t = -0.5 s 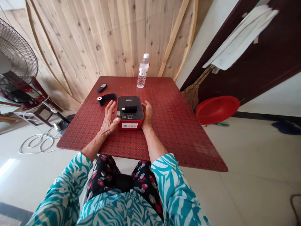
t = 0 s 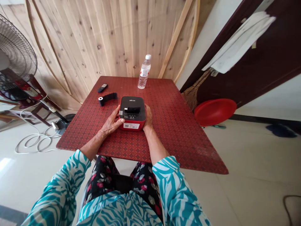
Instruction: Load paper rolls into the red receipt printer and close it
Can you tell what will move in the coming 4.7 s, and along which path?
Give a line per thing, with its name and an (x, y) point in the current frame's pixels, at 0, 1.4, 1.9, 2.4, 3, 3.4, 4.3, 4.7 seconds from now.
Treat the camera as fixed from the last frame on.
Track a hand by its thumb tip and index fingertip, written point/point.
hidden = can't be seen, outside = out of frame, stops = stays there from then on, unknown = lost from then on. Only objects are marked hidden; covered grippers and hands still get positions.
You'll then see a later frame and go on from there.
black paper roll with white core: hidden hidden (132, 110) (131, 107) (133, 103) (108, 95) (112, 102) (112, 102)
left hand: (123, 119)/(122, 105) (121, 112)/(120, 106) (121, 105)/(120, 103) (132, 108)/(133, 106) (130, 107)/(134, 104) (111, 101)/(109, 92) (104, 104)/(99, 96) (102, 103)/(99, 99)

